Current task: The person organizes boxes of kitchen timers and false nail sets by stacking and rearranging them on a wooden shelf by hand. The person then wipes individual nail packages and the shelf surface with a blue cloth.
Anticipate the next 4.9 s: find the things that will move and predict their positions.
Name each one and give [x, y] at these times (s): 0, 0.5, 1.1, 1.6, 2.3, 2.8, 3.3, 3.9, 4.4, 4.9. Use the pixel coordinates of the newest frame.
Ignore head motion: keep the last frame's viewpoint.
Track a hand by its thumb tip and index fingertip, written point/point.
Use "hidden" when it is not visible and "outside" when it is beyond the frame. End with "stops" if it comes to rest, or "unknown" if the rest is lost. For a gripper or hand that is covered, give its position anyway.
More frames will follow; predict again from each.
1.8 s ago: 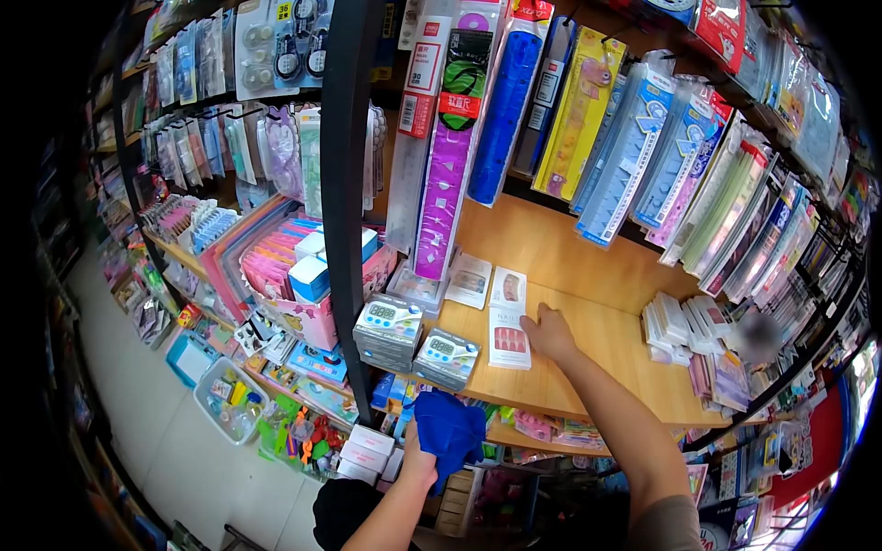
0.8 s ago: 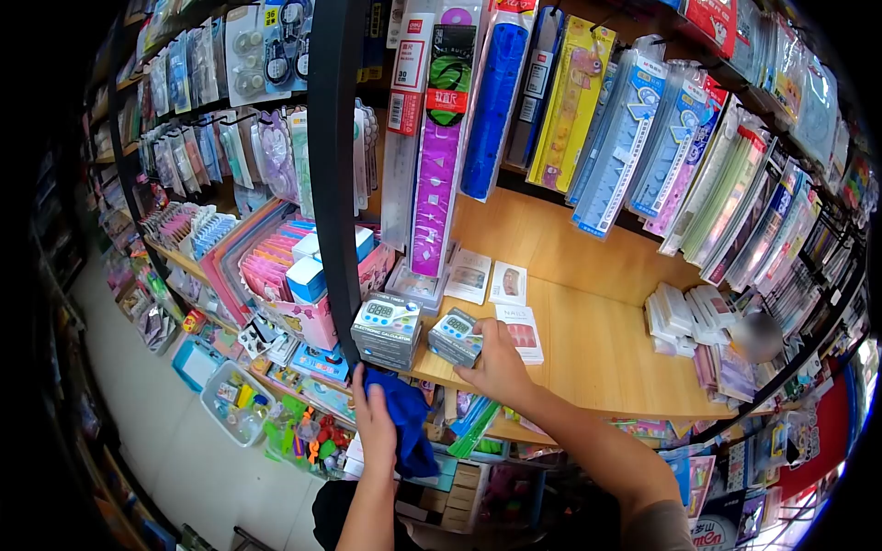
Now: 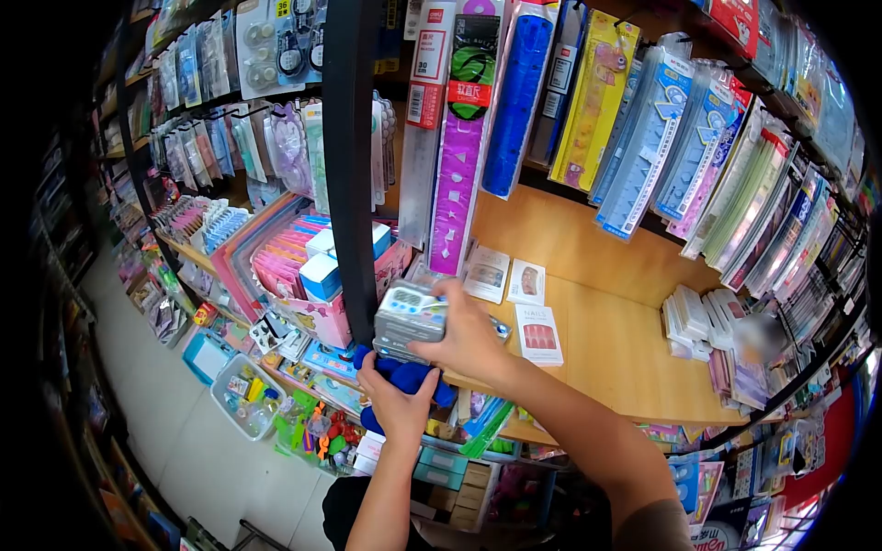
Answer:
blue cloth: [407, 380] [405, 379] [419, 387] [403, 416] [410, 420] [410, 411] [414, 416] [419, 409] stops
gray kitchen timer box: [412, 315] [479, 321] [481, 336] [429, 349] [427, 347] [398, 328] [396, 332] [403, 324] stops
gray kitchen timer box: [498, 331] [470, 346] [473, 364] [424, 379] [419, 379] [393, 359] [393, 361] [400, 350] stops
gray kitchen timer box: [398, 350] [398, 350] [412, 314] [413, 298] stops
stack of clear plastic cases: [426, 274] [426, 274] [426, 274] [426, 274] [426, 274] [426, 274] [426, 274] [426, 274] [439, 279] [452, 277]
left hand: [435, 373]/[372, 353] [431, 366]/[373, 356] [433, 366]/[397, 339] [406, 398]/[384, 370] [410, 397]/[387, 370] [394, 375]/[381, 365] [387, 372]/[390, 368] stops
right hand: [416, 345]/[440, 292] [471, 362]/[507, 307] [477, 378]/[504, 318] [431, 394]/[455, 328] [424, 395]/[449, 325] [409, 374]/[422, 311] [393, 375]/[424, 311] [476, 304]/[468, 304] [451, 276]/[450, 280] [460, 268]/[462, 280]

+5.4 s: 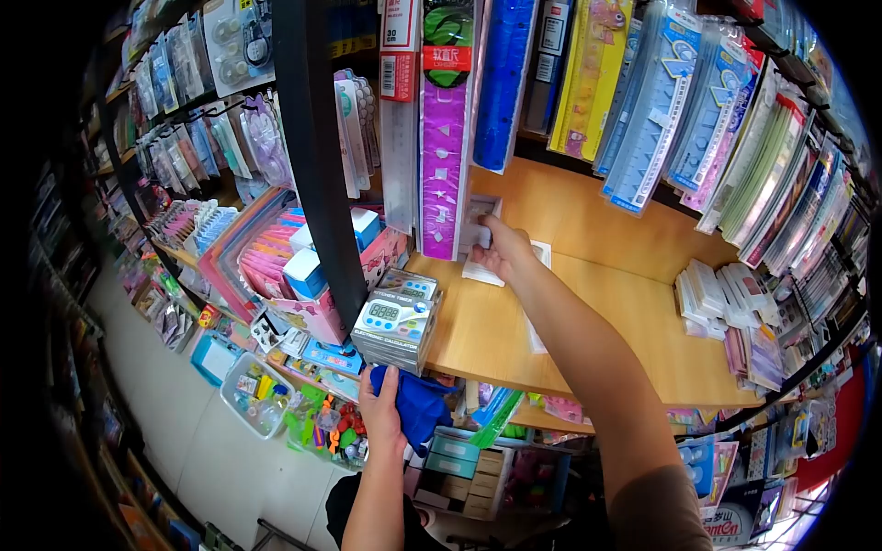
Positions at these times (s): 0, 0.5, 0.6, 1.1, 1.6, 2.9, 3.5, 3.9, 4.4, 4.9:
blue cloth: [416, 404] [413, 400] [412, 401] [417, 390] [417, 389] [401, 379] [404, 379] [416, 382] stops
gray kitchen timer box: [393, 322] [393, 322] [393, 322] [393, 322] [414, 297] [402, 314] [401, 313] [403, 311] [408, 296] [404, 295]
gray kitchen timer box: [391, 351] [391, 351] [391, 351] [391, 351] [391, 351] [397, 340] [397, 338] [400, 339] [405, 325] [403, 322]
gray kitchen timer box: [409, 288] [409, 288] [409, 288] [409, 288] [409, 288] [409, 288] [409, 288] [413, 267] [411, 259] [408, 255]
left hand: [391, 367]/[387, 362] [391, 364]/[388, 357] [391, 364]/[389, 357] [393, 355]/[389, 354] [397, 353]/[390, 358] [423, 364]/[400, 364] [424, 361]/[401, 358] [432, 365]/[402, 362] [443, 361]/[396, 337] [443, 368]/[412, 335]
right hand: [479, 215]/[479, 225] [457, 223]/[489, 216] [456, 236]/[487, 205] [441, 301]/[455, 267] [420, 320]/[456, 277] [405, 347]/[435, 300] [400, 342]/[434, 295] [439, 274]/[456, 249] [424, 263]/[442, 241] [425, 259]/[445, 240]

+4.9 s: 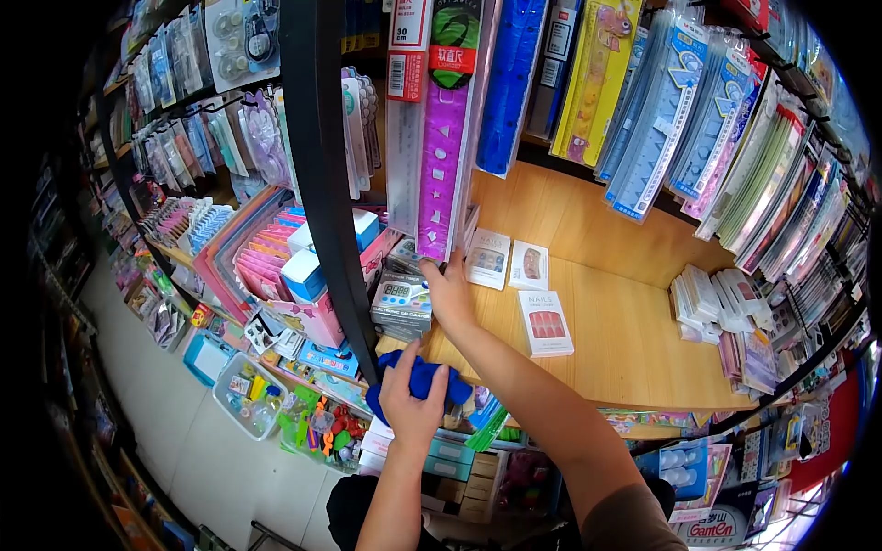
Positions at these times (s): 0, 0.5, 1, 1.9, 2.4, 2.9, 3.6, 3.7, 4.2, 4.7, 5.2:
blue cloth: [422, 383] [428, 378] [443, 383] [441, 394] [443, 401] [453, 401] [451, 400] stops
white pack of gray-blue false nails: [488, 259] [488, 259] [488, 259] [488, 259] [493, 254] [501, 251] [524, 262] stops
left hand: [443, 371]/[411, 339] [446, 363]/[394, 320] [469, 378]/[438, 339] [452, 376]/[427, 344] [454, 386]/[432, 355] [463, 389]/[443, 357] stops
right hand: [424, 261]/[444, 242] [427, 261]/[445, 239] [423, 261]/[436, 241] [423, 252]/[448, 251] [470, 281]/[481, 256] [464, 275]/[491, 247] [456, 264]/[462, 217] [460, 263]/[462, 221] [476, 264]/[475, 227] [458, 245]/[468, 218] [450, 257]/[474, 196]

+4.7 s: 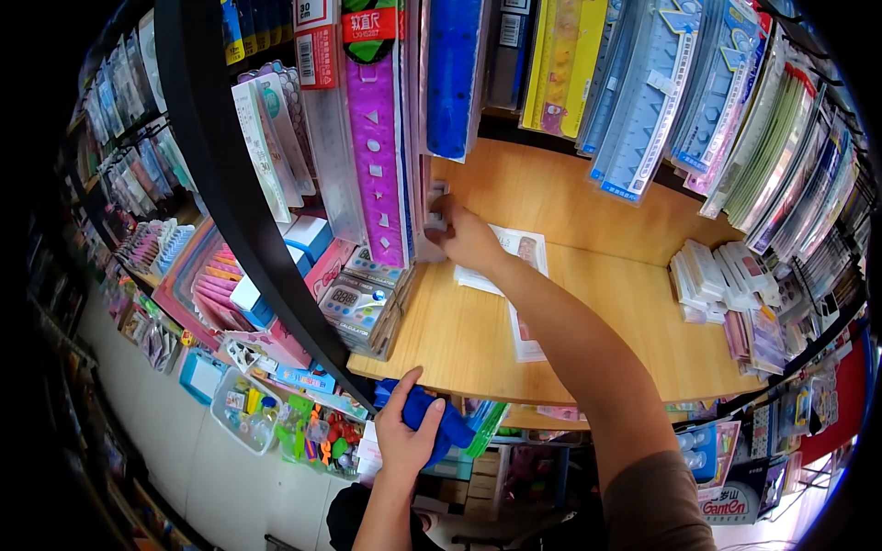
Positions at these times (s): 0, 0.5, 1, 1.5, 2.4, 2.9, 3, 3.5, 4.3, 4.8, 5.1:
right hand: [427, 241]/[437, 209] [420, 255]/[442, 184] [425, 266]/[433, 195] [424, 267]/[430, 205] [439, 265]/[456, 194] [447, 270]/[471, 202] [448, 270]/[472, 203] [436, 260]/[465, 186] [437, 268]/[464, 198] [439, 260]/[459, 195] [476, 255]/[507, 191]

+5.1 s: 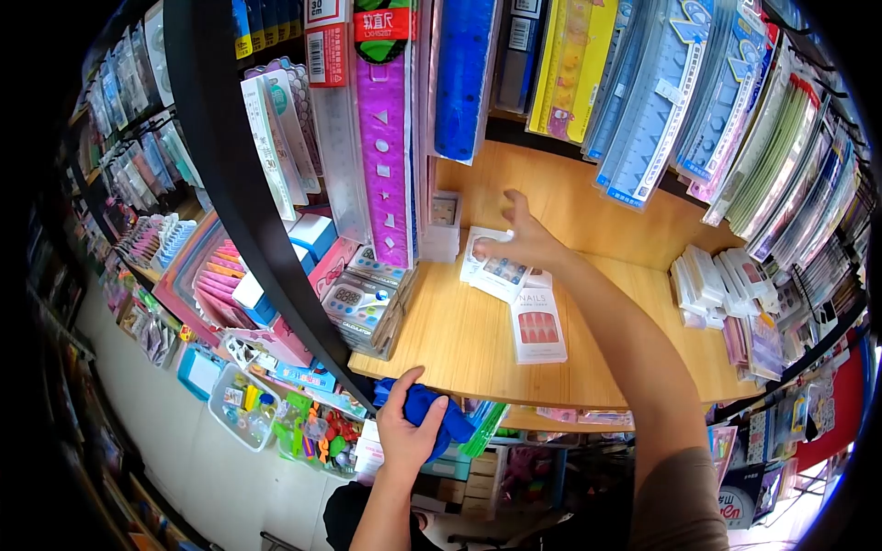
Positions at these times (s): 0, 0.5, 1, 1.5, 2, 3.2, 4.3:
white pack of gray-blue false nails: [504, 271] [491, 255] [480, 256] [480, 257] [477, 255] [489, 256] [571, 280]
right hand: [479, 256]/[511, 193] [495, 292]/[498, 221] [494, 299]/[500, 228] [498, 299]/[508, 229] [479, 294]/[498, 230] [460, 277]/[484, 228] [432, 270]/[470, 210]

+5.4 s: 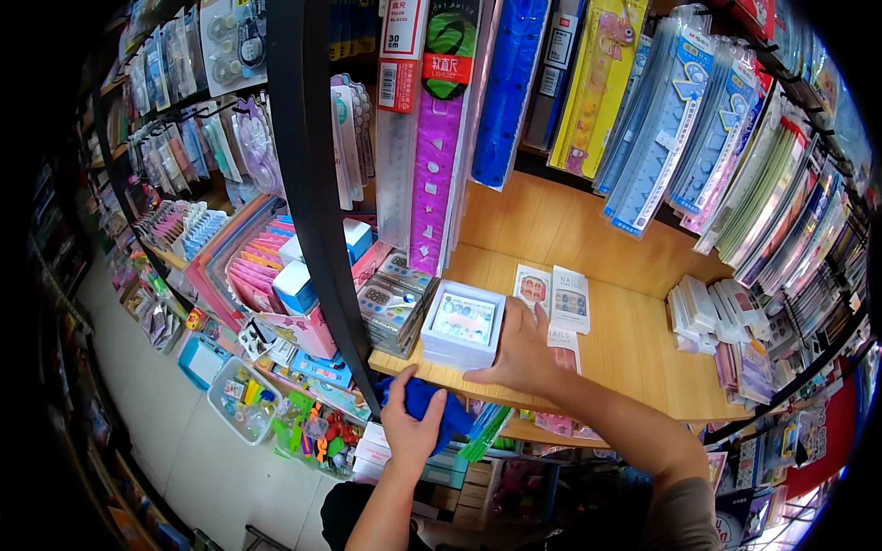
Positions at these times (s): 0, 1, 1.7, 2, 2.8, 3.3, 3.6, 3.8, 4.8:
stack of clear plastic cases: [463, 325] [448, 331] [470, 289] [467, 299] [449, 325] stops
white pack of orange-red false nails: [532, 289] [532, 289] [532, 289] [532, 289] [528, 285] [489, 277] [475, 271] stops
left hand: [442, 392]/[413, 367] [459, 404]/[433, 377] [459, 404]/[429, 375] stops
right hand: [471, 380]/[504, 300] [494, 396]/[521, 313] [477, 334]/[512, 269] [476, 345]/[506, 276] [529, 322]/[549, 259] [496, 314]/[506, 257] [499, 290]/[518, 246] [546, 283]/[574, 264] [543, 287]/[574, 262]

